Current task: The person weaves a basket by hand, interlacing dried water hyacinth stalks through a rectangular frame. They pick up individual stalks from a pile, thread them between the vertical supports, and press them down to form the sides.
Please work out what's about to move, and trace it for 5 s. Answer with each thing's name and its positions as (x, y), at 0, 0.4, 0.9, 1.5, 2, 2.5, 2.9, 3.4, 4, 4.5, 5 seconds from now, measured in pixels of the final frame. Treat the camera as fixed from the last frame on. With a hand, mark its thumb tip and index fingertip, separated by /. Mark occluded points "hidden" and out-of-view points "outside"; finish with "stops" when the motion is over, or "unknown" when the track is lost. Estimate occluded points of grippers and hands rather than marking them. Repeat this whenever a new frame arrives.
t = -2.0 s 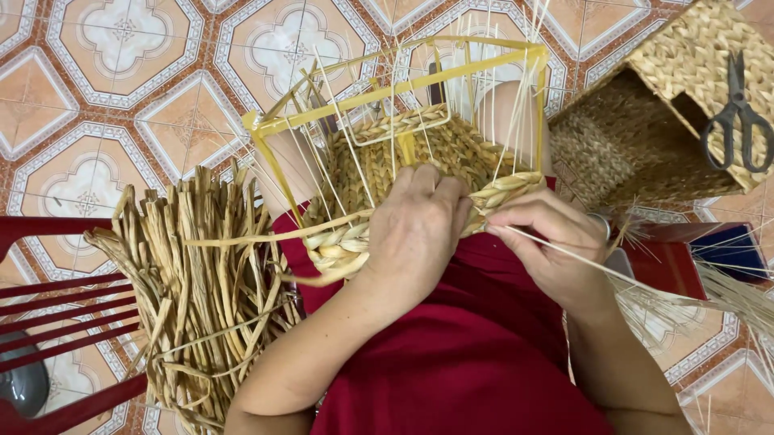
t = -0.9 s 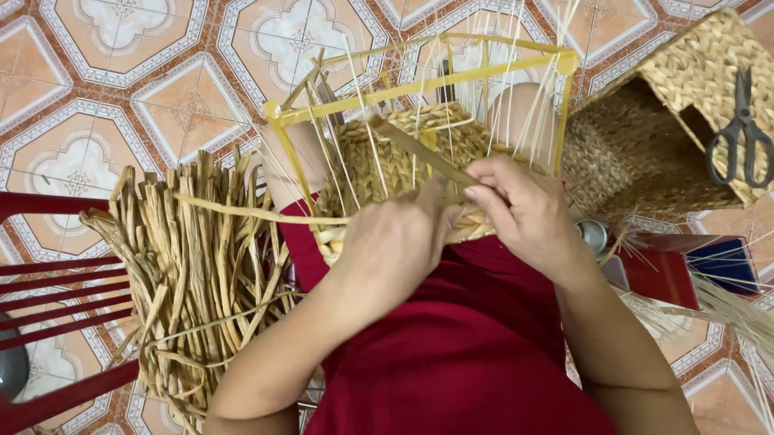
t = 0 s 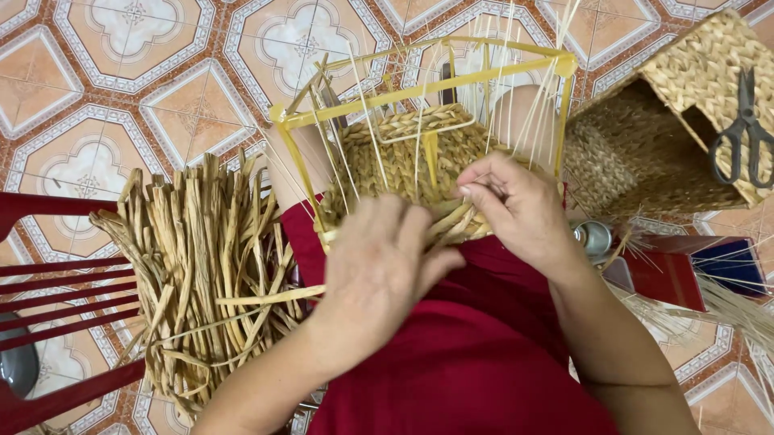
dried water hyacinth stalk: (284, 296) (290, 289) (436, 110) (456, 94) (483, 98) (495, 90) (484, 134) (452, 140) (438, 140) (411, 190) (308, 266)
left hand: (443, 246)/(424, 219) (418, 236)/(415, 221) (392, 237)/(403, 227) (400, 210)/(420, 206) (425, 192)/(432, 185) (412, 189)/(417, 200) (410, 230)/(402, 239) (423, 226)/(410, 224) (398, 221)/(405, 216) (378, 250)/(394, 253) (334, 257)/(338, 242)
right hand: (467, 186)/(466, 179) (462, 226)/(455, 197) (456, 199)/(463, 182) (462, 186)/(474, 173) (447, 186)/(452, 174) (438, 206)/(442, 185) (469, 212)/(476, 170) (547, 189)/(576, 157) (543, 173)/(547, 140) (548, 177)/(544, 151) (547, 172)/(540, 150)

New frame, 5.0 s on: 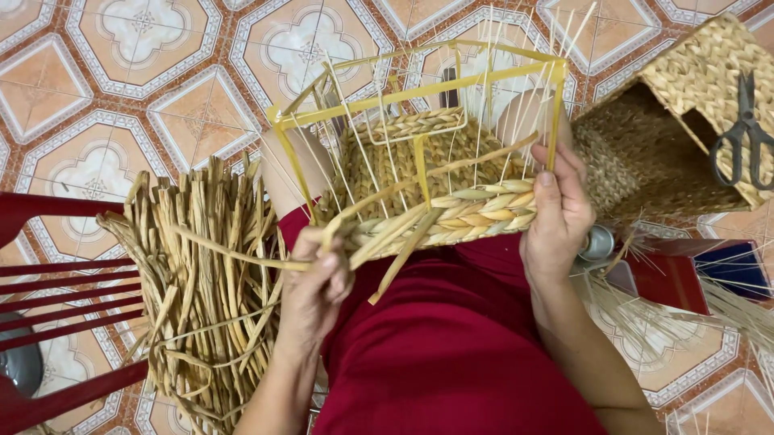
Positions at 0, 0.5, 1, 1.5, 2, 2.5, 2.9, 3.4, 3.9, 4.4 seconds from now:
partly woven basket with yellow frame: (421, 147) (432, 144) (431, 145) (435, 147) (443, 143) (434, 142) (442, 142) (449, 144) (435, 147) (445, 143)
dried water hyacinth stalk: (308, 263) (297, 239) (307, 249) (284, 270) (335, 269) (383, 268) (368, 279) stops
long dried water hyacinth stalk: hidden hidden hidden hidden hidden hidden hidden hidden (203, 202) (353, 260)
left hand: (334, 255)/(339, 241) (248, 267)/(234, 254) (291, 312)/(302, 291) (413, 225)/(410, 202) (406, 210)/(420, 188) (391, 222)/(375, 194) (284, 217)/(285, 206) (238, 233)/(224, 234) (216, 221)/(226, 206) (325, 285)/(334, 265)
right hand: (547, 174)/(540, 152) (559, 171)/(567, 143) (511, 193)/(481, 178) (486, 202)/(481, 182) (431, 199)/(430, 185) (425, 206)/(413, 191) (463, 186)/(459, 162) (490, 183)/(484, 172) (473, 205)/(464, 187) (476, 214)/(476, 214)

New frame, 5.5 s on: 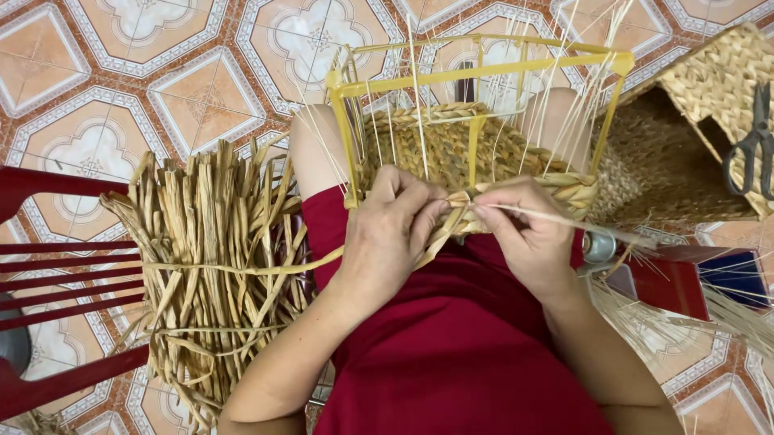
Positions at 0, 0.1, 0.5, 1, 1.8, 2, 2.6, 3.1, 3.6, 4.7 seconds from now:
long dried water hyacinth stalk: (302, 266) (304, 264) (305, 255) (298, 262) (454, 114) (515, 75) (293, 134) (296, 142) (302, 133) (320, 117)
left hand: (444, 204)/(440, 193) (446, 204)/(441, 195) (448, 209)/(440, 200) (418, 239)/(432, 188) (423, 205)/(436, 188) (432, 194)/(422, 189) (379, 217)/(372, 180) (404, 248)/(396, 213) (371, 217)/(362, 199) (386, 193)/(401, 194)
right hand: (478, 205)/(484, 197) (480, 212)/(487, 205) (469, 214)/(475, 207) (475, 178)/(472, 170) (446, 195)/(449, 189) (454, 190)/(449, 176) (427, 200)/(423, 187) (447, 186)/(446, 170) (410, 204)/(416, 190) (424, 190)/(424, 174)

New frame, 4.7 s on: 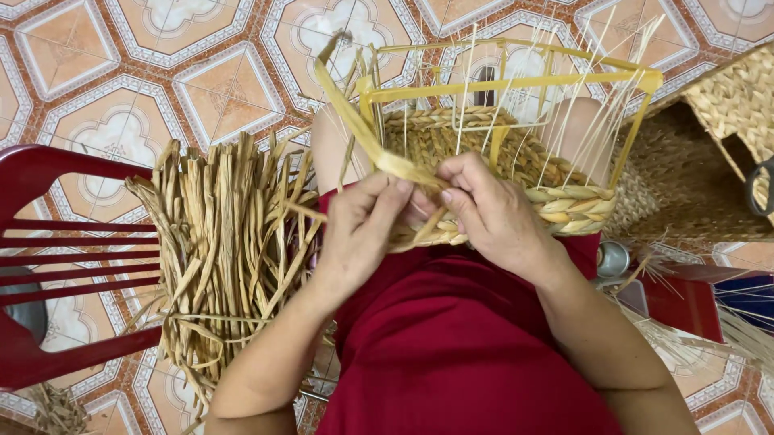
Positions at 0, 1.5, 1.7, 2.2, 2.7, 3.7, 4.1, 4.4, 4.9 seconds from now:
long dried water hyacinth stalk: (351, 115) (329, 198) (349, 215) (345, 87) (300, 143) (277, 167) (268, 177) (347, 141) (346, 104)
left hand: (409, 193)/(423, 195) (386, 248)/(375, 229) (353, 256)/(344, 238) (386, 193)/(394, 182) (407, 246)/(401, 231) (366, 245)/(359, 230) (362, 296)/(322, 262) (378, 238)/(370, 216) (369, 182)/(380, 156)
right hand: (445, 193)/(447, 178) (445, 210)/(441, 192) (407, 238)/(401, 204) (413, 205)/(418, 194) (405, 203)/(401, 195) (400, 228)/(388, 197) (383, 205)/(385, 188) (391, 192)/(394, 171) (374, 232)/(389, 195)

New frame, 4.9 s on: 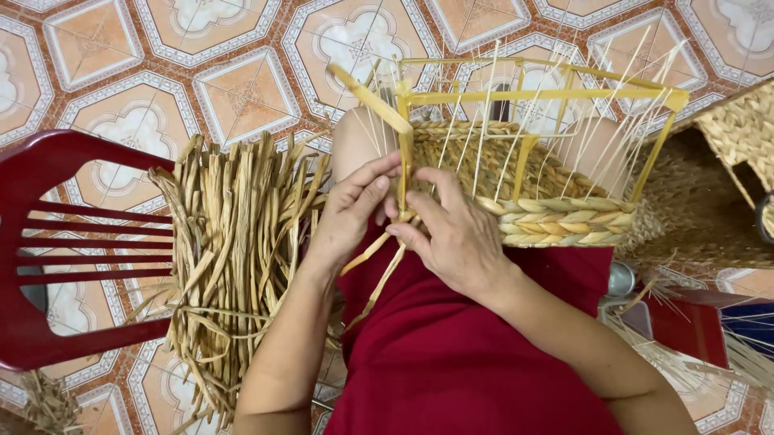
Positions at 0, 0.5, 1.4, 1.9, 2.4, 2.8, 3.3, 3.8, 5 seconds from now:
partly woven basket with yellow frame: (527, 155) (527, 150) (528, 147) (526, 148) (540, 149) (585, 119) (489, 128) (485, 128) (481, 126)
long dried water hyacinth stalk: (375, 103) (389, 134) (293, 180) (284, 181) (302, 180) (460, 186) (496, 234) (509, 215) (549, 228)
left hand: (390, 182)/(402, 157) (344, 197)/(347, 186) (288, 185)/(323, 206) (383, 232)/(385, 193) (401, 193)/(402, 191) (341, 135)/(340, 121) (365, 148)/(334, 122) (375, 154)/(340, 127) (586, 179)/(599, 177)
right hand: (393, 230)/(411, 195) (492, 204)/(478, 191) (476, 207)/(465, 197) (420, 200)/(407, 156) (404, 196)/(423, 154) (601, 153)/(613, 122) (631, 181)/(643, 150) (623, 186)/(629, 158) (626, 183)/(626, 170)

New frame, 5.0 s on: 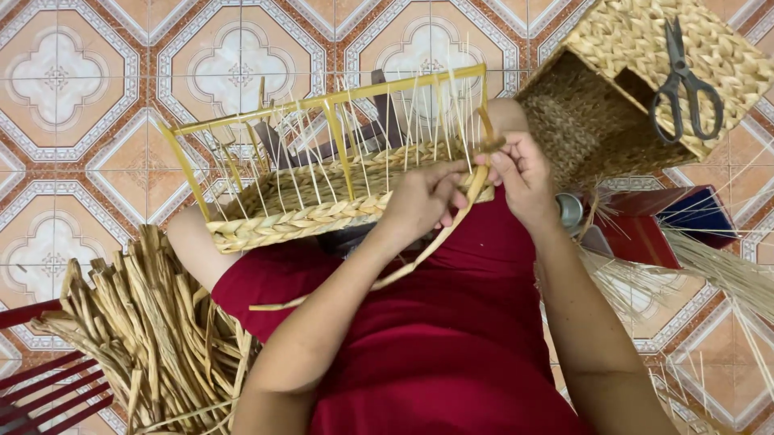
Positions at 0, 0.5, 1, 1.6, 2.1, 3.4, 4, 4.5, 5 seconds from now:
long dried water hyacinth stalk: (405, 268) (420, 276) (420, 276) (333, 250) (351, 174) (345, 253) (329, 251) (295, 312) (390, 268)
left hand: (452, 174)/(466, 163) (493, 220)/(493, 203) (445, 193)/(448, 178) (434, 199)/(445, 169) (453, 182)/(443, 180) (456, 218)/(429, 192) (443, 195)/(428, 185) (447, 205)/(446, 186) (353, 207)/(346, 187)
right hand: (498, 152)/(492, 140) (485, 163)/(479, 154) (478, 167)/(474, 158) (486, 163)/(480, 148) (465, 165)/(466, 159) (475, 159)/(470, 150) (447, 168)/(449, 161) (447, 175)/(440, 169) (462, 162)/(458, 150)

